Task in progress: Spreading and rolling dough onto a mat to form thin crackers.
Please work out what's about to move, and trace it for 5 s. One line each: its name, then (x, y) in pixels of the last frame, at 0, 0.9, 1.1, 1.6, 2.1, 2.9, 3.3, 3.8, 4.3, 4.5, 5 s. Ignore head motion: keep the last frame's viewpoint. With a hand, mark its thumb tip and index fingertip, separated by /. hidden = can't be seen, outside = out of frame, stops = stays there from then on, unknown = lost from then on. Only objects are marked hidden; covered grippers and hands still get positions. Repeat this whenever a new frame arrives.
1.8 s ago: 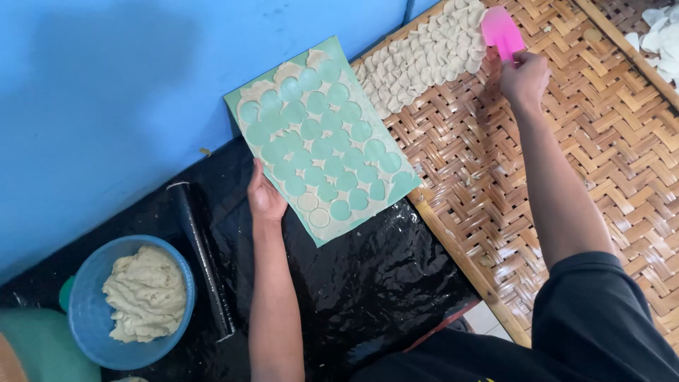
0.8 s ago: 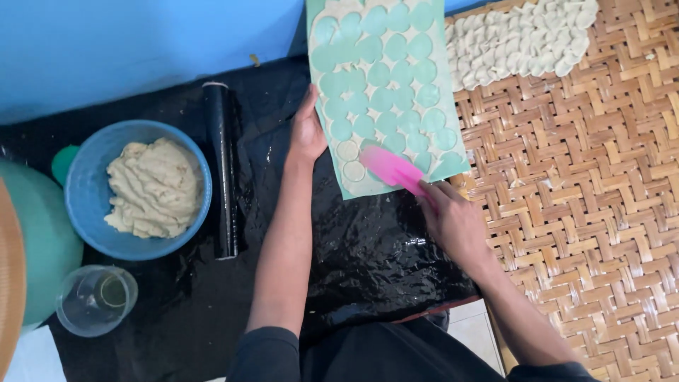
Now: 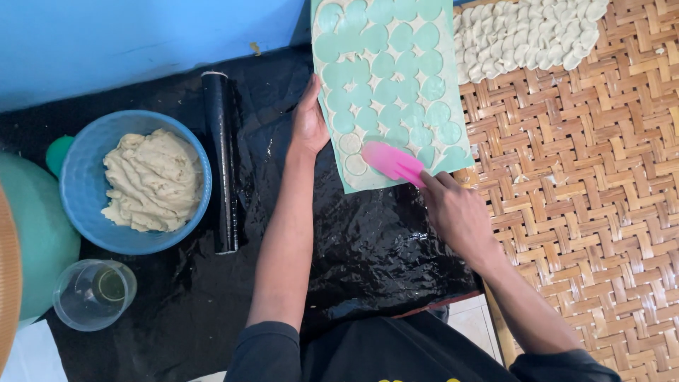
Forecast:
green plastic mat: (389, 87) (389, 82) (399, 83) (409, 88) (412, 87) (411, 89) (407, 83) (414, 83) (458, 89) (494, 92) (518, 108)
pink spatula: (401, 167) (440, 142) (559, 93) (664, 59) outside (514, 170) (495, 177) (496, 181) (502, 189) (501, 195) (498, 215)
thin round dough piece: (355, 164) (404, 119) (553, 52) (654, 24) (652, 26) hidden hidden hidden hidden hidden hidden
thin round dough piece: (349, 143) (352, 144) (359, 144) (368, 146) (370, 145) (373, 147) (371, 142) (376, 141) (409, 154) (445, 156) (460, 171)
left hand: (313, 76)/(332, 62) (317, 78)/(340, 66) (325, 77)/(347, 62) (336, 79)/(354, 66) (338, 78)/(357, 65) (343, 83)/(361, 70) (343, 78)/(363, 68) (348, 78)/(368, 67) (376, 87)/(398, 74) (412, 84)/(434, 69) (440, 96)/(461, 90)
right hand: (423, 191)/(423, 173) (463, 178)/(455, 168) (555, 131)/(555, 122) (650, 88)/(650, 88) (673, 102)/outside (514, 204)/(521, 193) (494, 213)/(502, 201) (497, 218)/(503, 206) (505, 231)/(513, 218) (503, 237)/(515, 225) (487, 256)/(505, 245)

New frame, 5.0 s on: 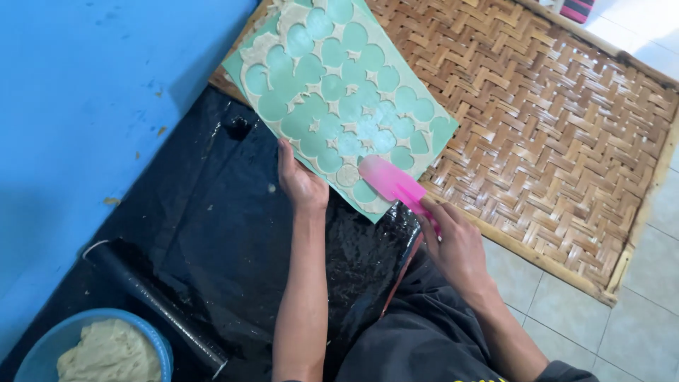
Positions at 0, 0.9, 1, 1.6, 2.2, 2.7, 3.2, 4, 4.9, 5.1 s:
green plastic mat: (339, 101) (354, 107) (354, 108) (328, 101) (321, 110) (322, 112) (313, 115) (306, 114) (309, 116) (311, 118)
pink spatula: (399, 186) (405, 190) (406, 190) (400, 167) (391, 171) (387, 167) (381, 169) (387, 171) (375, 174) (372, 177)
thin round dough piece: (347, 175) (354, 181) (354, 182) (341, 175) (338, 180) (338, 185) (333, 187) (328, 181) (328, 187) (327, 188)
left hand: (280, 141)/(290, 119) (294, 144)/(305, 123) (294, 144)/(304, 123) (274, 145)/(281, 122) (269, 157)/(273, 134) (267, 163)/(271, 141) (261, 168)/(264, 145) (254, 163)/(257, 139) (258, 166)/(260, 143) (258, 165)/(262, 142)
right hand: (420, 220)/(422, 200) (426, 220)/(429, 205) (427, 219)/(430, 204) (423, 196)/(424, 180) (418, 194)/(417, 180) (418, 188)/(415, 177) (415, 188)/(409, 176) (416, 193)/(414, 179) (403, 191)/(400, 180) (402, 191)/(398, 180)

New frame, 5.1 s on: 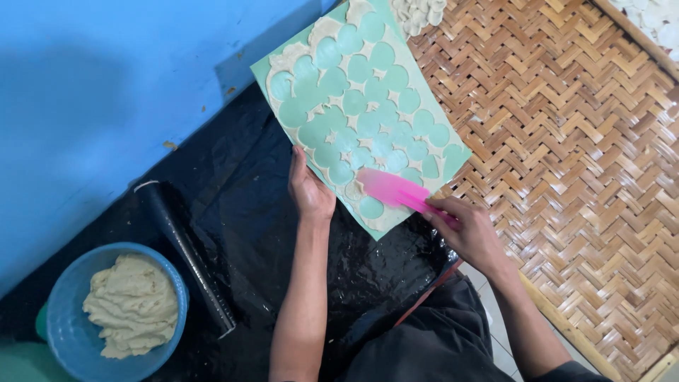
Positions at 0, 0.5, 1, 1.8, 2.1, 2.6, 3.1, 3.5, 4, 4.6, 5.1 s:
green plastic mat: (359, 117) (369, 121) (359, 135) (355, 144) (360, 150) (369, 155) (371, 158) (370, 157) (320, 212) (273, 219) (272, 216)
pink spatula: (401, 192) (397, 207) (451, 151) (445, 146) (469, 49) outside outside outside (449, 129) (369, 199) (358, 185)
thin round dough piece: (354, 189) (353, 192) (414, 123) (409, 114) (435, 23) outside outside outside hidden hidden hidden
left hand: (294, 149)/(305, 128) (299, 146)/(314, 126) (293, 155)/(310, 138) (285, 157)/(303, 141) (288, 165)/(304, 148) (294, 169)/(309, 154) (295, 172)/(310, 156) (295, 172)/(311, 156) (242, 230)/(260, 209) (220, 271)/(189, 259) (292, 319)/(235, 311)
right hand: (428, 216)/(427, 203) (422, 232)/(424, 220) (466, 188)/(462, 185) (458, 181)/(459, 173) (482, 82)/(482, 80) (489, 4)/(489, 5) (486, 12)/(493, 10) (493, 11)/(498, 3) (465, 158)/(469, 145) (401, 224)/(397, 206) (388, 206)/(383, 189)

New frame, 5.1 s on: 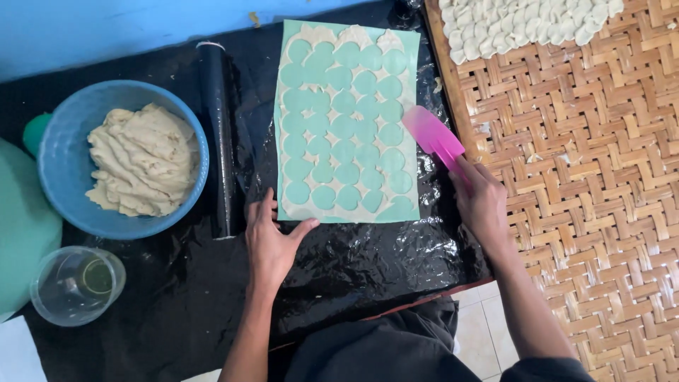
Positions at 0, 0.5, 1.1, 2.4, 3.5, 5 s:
pink spatula: (438, 140) (405, 187) (423, 202) (372, 208) (378, 210) (313, 163)
clump of dough scraps: hidden (378, 186) (384, 185) (325, 172) (328, 169) (340, 148)
left hand: (315, 223)/(268, 188) (320, 223)/(272, 188) (325, 221)/(279, 187) (305, 224)/(286, 191) (301, 214)/(293, 194) (310, 224)/(300, 200)
right hand: (454, 173)/(459, 156) (430, 218)/(428, 197) (440, 239)/(441, 222) (405, 227)/(405, 213) (418, 231)/(409, 244) (351, 197)/(342, 170)

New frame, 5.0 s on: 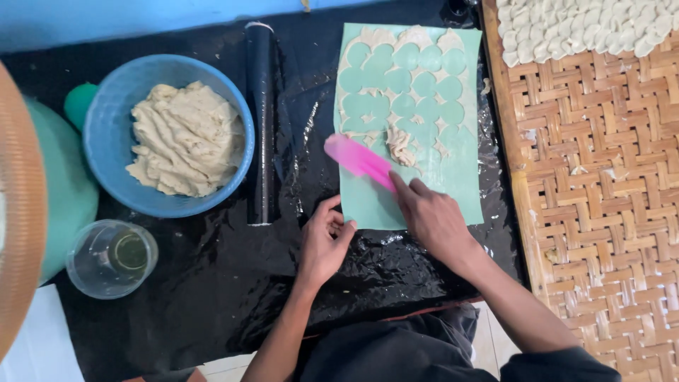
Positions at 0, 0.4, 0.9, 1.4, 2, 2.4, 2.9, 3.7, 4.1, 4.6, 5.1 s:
green plastic mat: (410, 127) (407, 133) (414, 144) (409, 153) (406, 155) (402, 155) (402, 154) (401, 162) (398, 164) (404, 169) (404, 170)
pink spatula: (366, 163) (408, 122) (441, 204) (454, 211) (496, 152) (445, 155) (465, 174) (495, 114) (430, 117) (412, 91) (429, 76)
clump of dough scraps: (400, 144) (400, 144) (412, 161) (393, 170) stops
right hand: (401, 200)/(394, 172) (432, 166)/(427, 167) (471, 246)/(467, 222) (494, 254)/(481, 253) (508, 201)/(509, 175) (478, 200)/(483, 185) (495, 227)/(495, 200) (509, 169)/(511, 146) (476, 161)/(464, 133) (450, 126)/(441, 99) (477, 107)/(470, 90)

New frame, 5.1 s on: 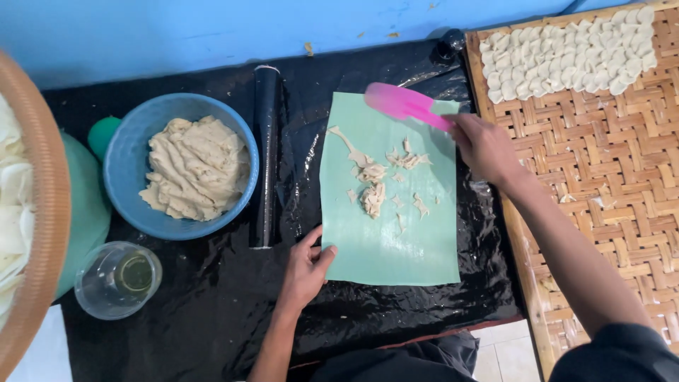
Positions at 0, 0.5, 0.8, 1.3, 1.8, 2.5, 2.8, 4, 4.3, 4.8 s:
pink spatula: (408, 106) (421, 163) (446, 153) (469, 210) (444, 217) (400, 206) (438, 189) (398, 204) (390, 219) (505, 139)
clump of dough scraps: (372, 196) (379, 196) (386, 188) (386, 188) (390, 187) (384, 189) (383, 188) (360, 195) (359, 199) (355, 203)
left hand: (334, 247)/(329, 224) (335, 246)/(331, 223) (337, 243)/(333, 224) (334, 239)/(332, 222) (337, 239)/(335, 221) (337, 242)/(333, 223) (335, 243)/(332, 225) (334, 242)/(334, 225) (337, 246)/(334, 232) (282, 196)/(248, 168)
right hand: (453, 132)/(446, 117) (475, 177)/(472, 164) (483, 189)/(484, 175) (492, 257)/(495, 248) (470, 265)/(475, 263) (451, 264)/(429, 230) (467, 240)/(467, 220) (450, 261)/(435, 225) (432, 282)/(424, 246) (511, 200)/(523, 173)

